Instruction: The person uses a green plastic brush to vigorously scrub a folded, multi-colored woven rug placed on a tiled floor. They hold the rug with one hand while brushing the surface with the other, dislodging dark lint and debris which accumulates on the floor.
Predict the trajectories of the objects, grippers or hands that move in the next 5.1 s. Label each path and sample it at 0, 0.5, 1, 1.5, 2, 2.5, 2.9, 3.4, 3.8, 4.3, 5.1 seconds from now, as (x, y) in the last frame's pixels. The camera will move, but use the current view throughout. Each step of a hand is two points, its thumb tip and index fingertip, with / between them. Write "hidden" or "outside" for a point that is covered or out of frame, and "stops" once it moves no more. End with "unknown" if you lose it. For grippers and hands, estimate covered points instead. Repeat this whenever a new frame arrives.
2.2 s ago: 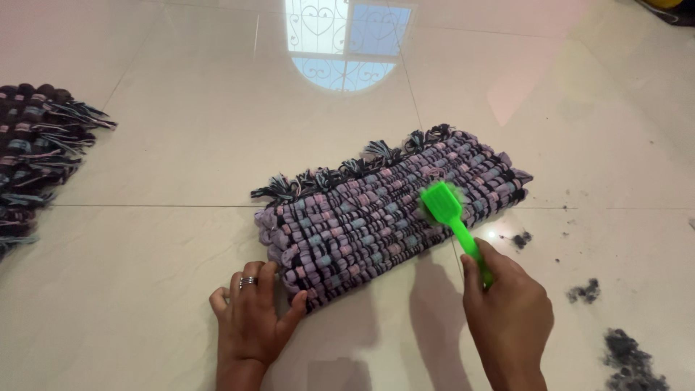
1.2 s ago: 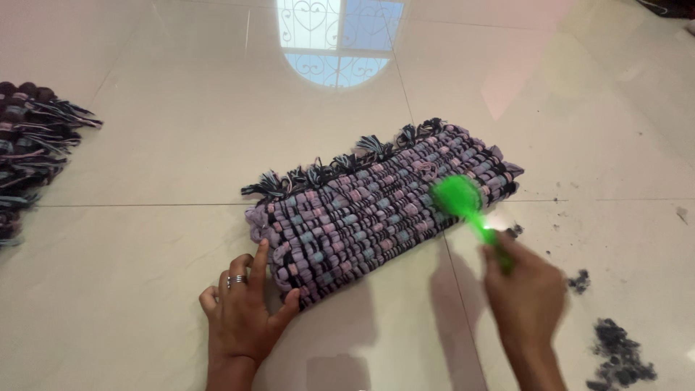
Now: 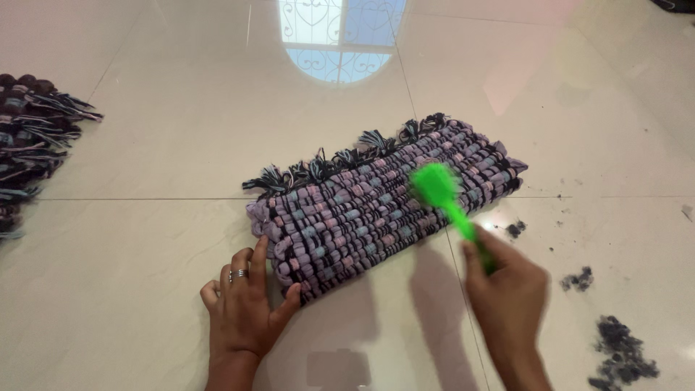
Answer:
green plastic scrub brush: (450, 204) (439, 205) (362, 230) (376, 249) (366, 231) (334, 251) (394, 212) (429, 203) (393, 219) (346, 248) (425, 212)
folded purple woven rug: (379, 205) (376, 205) (377, 206) (383, 227) stops
right hand: (464, 244)/(475, 225) (449, 239)/(456, 221) (391, 263)/(384, 236) (397, 289)/(395, 258) (387, 266)/(391, 237) (365, 280)/(358, 253) (413, 248)/(423, 224) (436, 242)/(447, 220) (420, 253)/(424, 236) (383, 276)/(381, 262) (449, 243)/(458, 230)

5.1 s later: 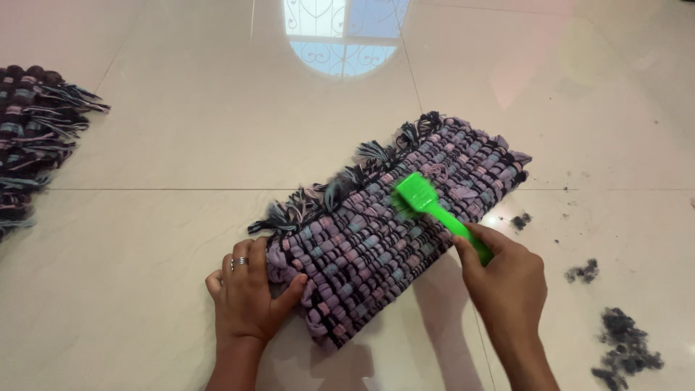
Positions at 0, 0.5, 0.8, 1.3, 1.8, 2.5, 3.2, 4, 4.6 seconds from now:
green plastic scrub brush: (433, 210) (436, 206) (311, 256) (399, 210) (445, 205) (400, 220) (341, 268) (379, 239) (404, 242)
folded purple woven rug: (389, 220) (387, 221) (388, 219) (388, 221) (387, 221) (386, 220) (382, 221) (364, 211) (359, 208)
left hand: (304, 277)/(261, 239) (302, 276)/(260, 239) (302, 275)/(266, 241) (305, 276)/(263, 239) (303, 276)/(260, 238) (303, 276)/(261, 240) (291, 271)/(258, 235) (298, 295)/(277, 255) (287, 289)/(257, 244)
right hand: (457, 241)/(467, 228) (460, 239)/(472, 230) (350, 286)/(357, 269) (425, 245)/(433, 234) (477, 232)/(488, 223) (437, 245)/(443, 234) (387, 273)/(394, 261) (417, 260)/(413, 248) (434, 263)/(443, 248)

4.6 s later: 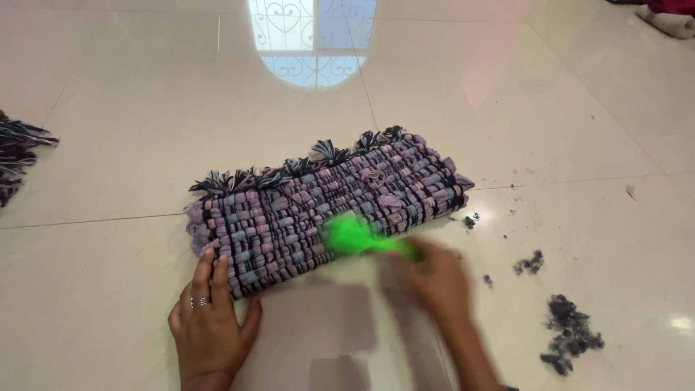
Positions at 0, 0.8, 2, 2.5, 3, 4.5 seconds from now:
green plastic scrub brush: (369, 241) (473, 224) (434, 215) (397, 218) (341, 237) (384, 210)
right hand: (399, 259)/(408, 244) (484, 244)/(495, 238) (442, 240)/(446, 232) (420, 249)/(421, 231) (379, 278)/(373, 253) (409, 247)/(407, 235)

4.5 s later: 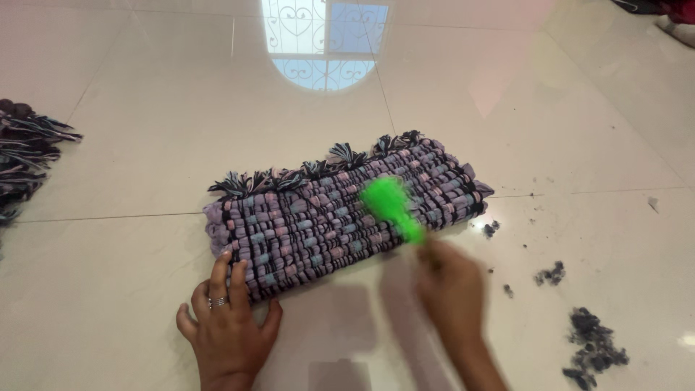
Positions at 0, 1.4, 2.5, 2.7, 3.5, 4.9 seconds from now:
green plastic scrub brush: (399, 216) (359, 234) (342, 232) (339, 229) (402, 227) (409, 225)
folded purple woven rug: (343, 216) (345, 217) (338, 229) (339, 246) (344, 257) (339, 258)
left hand: (272, 304)/(239, 264) (275, 303)/(246, 260) (292, 316)/(282, 258) (287, 312)/(282, 274) (268, 233)/(276, 223) (271, 251)/(282, 255)
right hand: (422, 255)/(420, 242) (391, 260)/(392, 245) (362, 260)/(367, 240) (360, 256)/(368, 236) (419, 246)/(428, 238) (425, 243)/(438, 233)

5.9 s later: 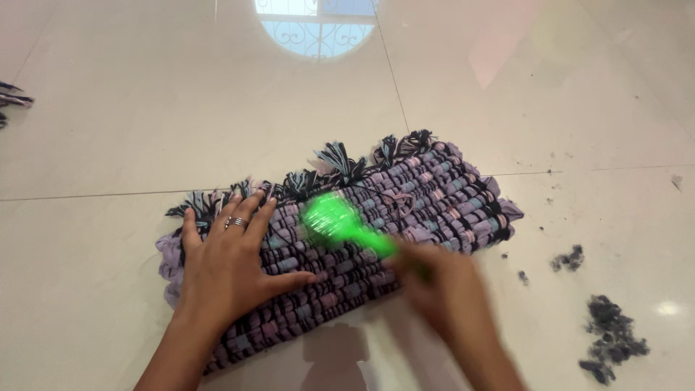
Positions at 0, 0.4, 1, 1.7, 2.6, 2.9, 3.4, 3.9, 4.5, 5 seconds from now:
green plastic scrub brush: (355, 232) (322, 252) (336, 253) (460, 220) (343, 218) (438, 176) (442, 177) (469, 178) (443, 183) (467, 178)
folded purple woven rug: (332, 249) (333, 248) (331, 251) (330, 253) (349, 264) stops
left hand: (314, 283)/(269, 195) (310, 277)/(268, 197) (307, 279)/(267, 199) (305, 279)/(267, 199) (323, 277)/(279, 222) (324, 269)/(274, 202) stops
right hand: (398, 262)/(386, 236) (360, 273)/(366, 249) (370, 283)/(377, 261) (485, 235)/(502, 221) (384, 256)/(377, 229) (472, 224)/(472, 209) (471, 218)/(466, 203) (490, 215)/(486, 200) (474, 215)/(480, 194) (495, 207)/(501, 190)

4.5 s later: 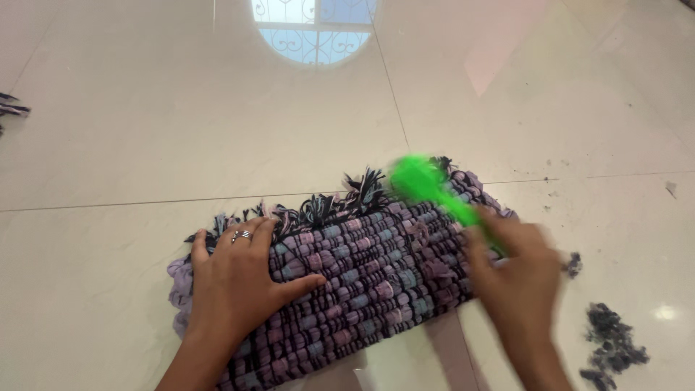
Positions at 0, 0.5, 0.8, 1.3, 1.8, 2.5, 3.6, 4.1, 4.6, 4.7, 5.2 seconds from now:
green plastic scrub brush: (440, 195) (463, 191) (376, 235) (364, 243) (354, 260) (320, 281) (342, 286) (321, 307) (323, 293) (372, 275) (337, 260)
folded purple woven rug: (347, 279) (346, 278) (345, 276) (341, 271) (327, 245) (321, 243) stops
left hand: (320, 282)/(269, 217) (317, 281)/(267, 218) (313, 283)/(265, 219) (309, 277)/(263, 213) (287, 244)/(247, 194) (292, 312)/(257, 257) (289, 309)/(257, 254) stops
right hand: (470, 228)/(476, 207) (491, 220)/(498, 203) (417, 258)/(415, 235) (404, 261)/(409, 239) (387, 283)/(388, 261) (348, 303)/(350, 282) (370, 315)/(378, 291) (355, 341)/(358, 310) (361, 323)/(369, 295) (400, 309)/(408, 286) (361, 317)/(360, 297)

